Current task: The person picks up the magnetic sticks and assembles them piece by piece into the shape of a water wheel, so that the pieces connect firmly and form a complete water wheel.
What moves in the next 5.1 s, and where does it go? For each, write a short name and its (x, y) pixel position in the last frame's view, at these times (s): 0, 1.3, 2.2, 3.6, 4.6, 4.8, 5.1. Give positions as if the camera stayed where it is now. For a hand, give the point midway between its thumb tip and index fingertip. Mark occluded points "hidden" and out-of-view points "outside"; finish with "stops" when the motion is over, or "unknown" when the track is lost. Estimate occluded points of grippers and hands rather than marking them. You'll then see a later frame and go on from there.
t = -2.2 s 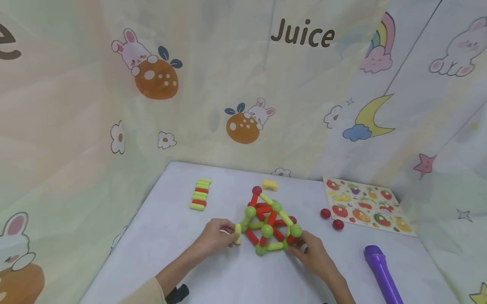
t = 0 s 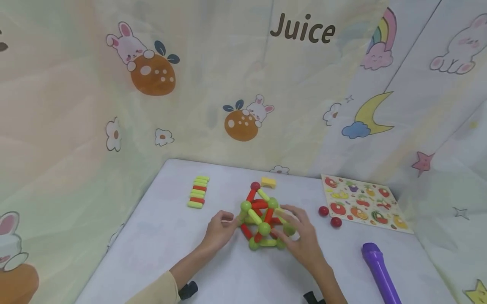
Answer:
lime green magnetic stick: (195, 204) (197, 205) (215, 214) (266, 235) (270, 231) stops
left hand: (239, 220) (198, 207) (214, 219) (276, 237) (271, 236) stops
right hand: (276, 225) (287, 237) (292, 241) (279, 248) (278, 245) stops

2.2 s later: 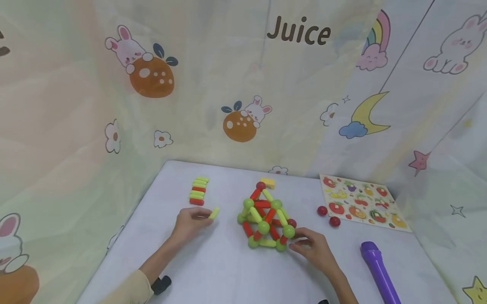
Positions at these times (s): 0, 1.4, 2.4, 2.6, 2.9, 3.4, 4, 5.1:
lime green magnetic stick: (214, 215) (265, 234) (269, 231) (268, 229) (268, 227) (268, 228) (277, 222) (285, 218)
left hand: (214, 219) (275, 237) (270, 235) (271, 234) (270, 235) (240, 209) (257, 234) (255, 210)
right hand: (291, 241) (278, 247) (277, 245) (278, 244) (277, 243) (274, 242) (283, 228) (277, 219)

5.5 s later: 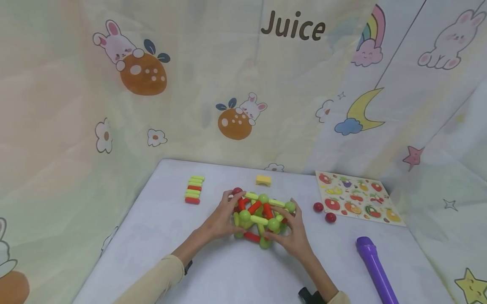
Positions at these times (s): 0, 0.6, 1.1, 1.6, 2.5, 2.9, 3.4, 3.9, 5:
lime green magnetic stick: (259, 220) (259, 223) (259, 224) (260, 224) (260, 227) (261, 230) (261, 236) (264, 243) (262, 243)
lime green magnetic stick: (279, 218) (279, 219) (281, 217) (281, 217) (282, 220) (283, 222) (285, 225) (288, 232) (284, 239)
left hand: (248, 212) (246, 215) (232, 192) (233, 192) (239, 198) (240, 200) (241, 198) (245, 201) (246, 208)
right hand: (270, 220) (272, 222) (299, 204) (287, 203) (287, 204) (286, 207) (287, 205) (292, 206) (290, 213)

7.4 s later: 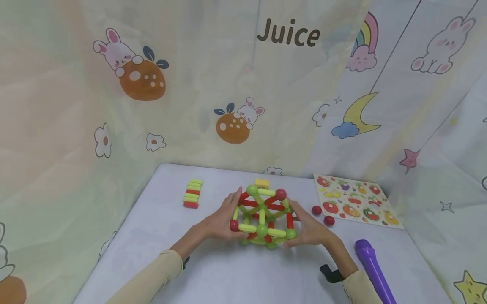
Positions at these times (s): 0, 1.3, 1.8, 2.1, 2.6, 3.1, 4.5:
red magnetic stick: (190, 204) (190, 204) (190, 204) (190, 204) (194, 208) (240, 209) (256, 223)
left hand: (247, 213) (246, 212) (217, 200) (190, 207) (194, 211) (243, 213) (185, 199)
right hand: (283, 221) (288, 219) (298, 220) (302, 224) (304, 227) (305, 230) (310, 234)

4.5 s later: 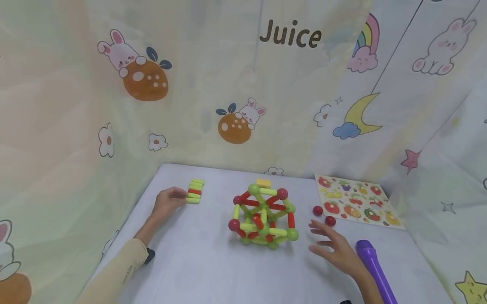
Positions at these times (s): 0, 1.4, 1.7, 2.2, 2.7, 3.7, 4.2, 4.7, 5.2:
lime green magnetic stick: (193, 201) (246, 202) (251, 204) (254, 202) stops
dark red magnetic ball: (330, 221) (330, 221) (330, 221) (330, 221) (330, 221) (330, 219) (263, 218) (254, 214) (255, 214)
left hand: (187, 198) (242, 192) (248, 192) (246, 193) (245, 192) (250, 204) (246, 206) (231, 209) (199, 196)
right hand: (312, 234) (312, 236) (314, 237) (314, 237) (318, 233) (328, 219) (266, 220) (256, 217) (291, 221)

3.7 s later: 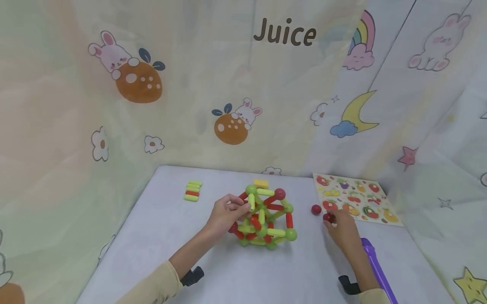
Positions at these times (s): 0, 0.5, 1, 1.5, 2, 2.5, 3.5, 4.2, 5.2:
dark red magnetic ball: (329, 218) (261, 219) (252, 215) (253, 215) (253, 215) (253, 215) (253, 215) (253, 215) hidden
lime green magnetic stick: (191, 198) (191, 198) (191, 198) (191, 198) (192, 199) (196, 201) (277, 230) (270, 233) hidden
left hand: (248, 206) (244, 208) (229, 211) (196, 198) (186, 200) (193, 203) (272, 223) (269, 230) (278, 236)
right hand: (327, 219) (264, 221) (253, 218) (289, 222) (311, 235) (313, 236) (296, 237) (299, 235) (305, 238)

